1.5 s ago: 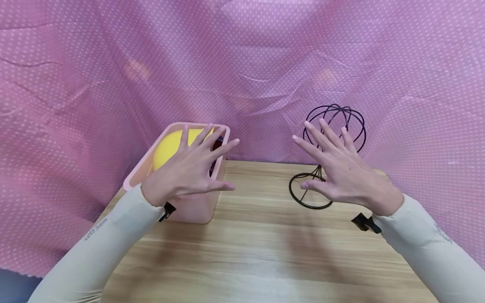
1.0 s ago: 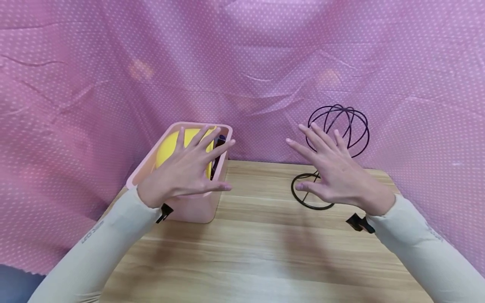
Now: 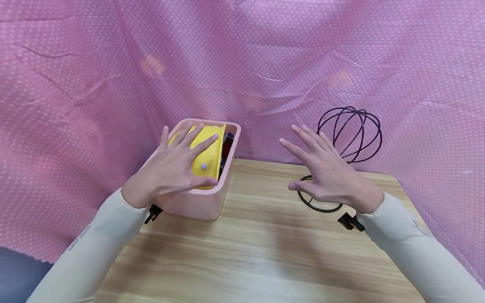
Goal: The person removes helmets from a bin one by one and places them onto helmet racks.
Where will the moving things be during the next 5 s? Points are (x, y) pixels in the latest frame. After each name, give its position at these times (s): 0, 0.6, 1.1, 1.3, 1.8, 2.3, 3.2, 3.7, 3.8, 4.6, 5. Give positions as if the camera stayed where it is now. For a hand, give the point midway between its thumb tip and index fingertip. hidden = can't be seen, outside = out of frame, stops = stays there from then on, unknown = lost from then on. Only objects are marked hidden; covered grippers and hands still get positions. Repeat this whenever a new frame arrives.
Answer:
left hand: (214, 158) (201, 158) unknown
right hand: (281, 164) (265, 162) (246, 163) (243, 162) (235, 159) (231, 159) (221, 164) (217, 166) (216, 166) (206, 173) (205, 171)

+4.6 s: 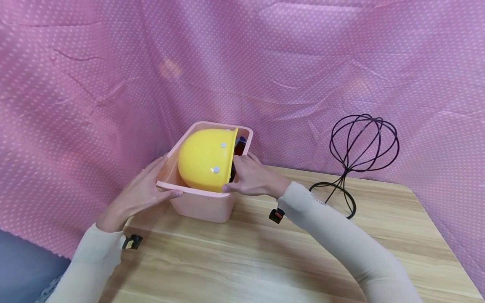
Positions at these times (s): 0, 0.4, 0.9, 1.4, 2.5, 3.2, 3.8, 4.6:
yellow hard hat: (207, 159) (206, 158) (205, 159) (206, 160) (208, 156) (213, 148) (221, 137) (257, 113)
right hand: (219, 176) (218, 174) (210, 174) (212, 169) (226, 155) (235, 147) (246, 139) (284, 121)

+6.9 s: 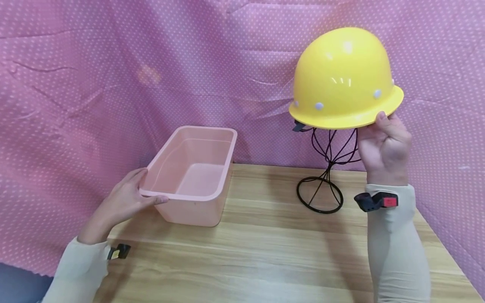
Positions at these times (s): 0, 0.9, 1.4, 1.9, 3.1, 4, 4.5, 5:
yellow hard hat: (345, 80) (360, 90) (359, 100) (351, 109) (348, 127) stops
right hand: (374, 102) (388, 116) (385, 126) (375, 135) (366, 155) (367, 162) stops

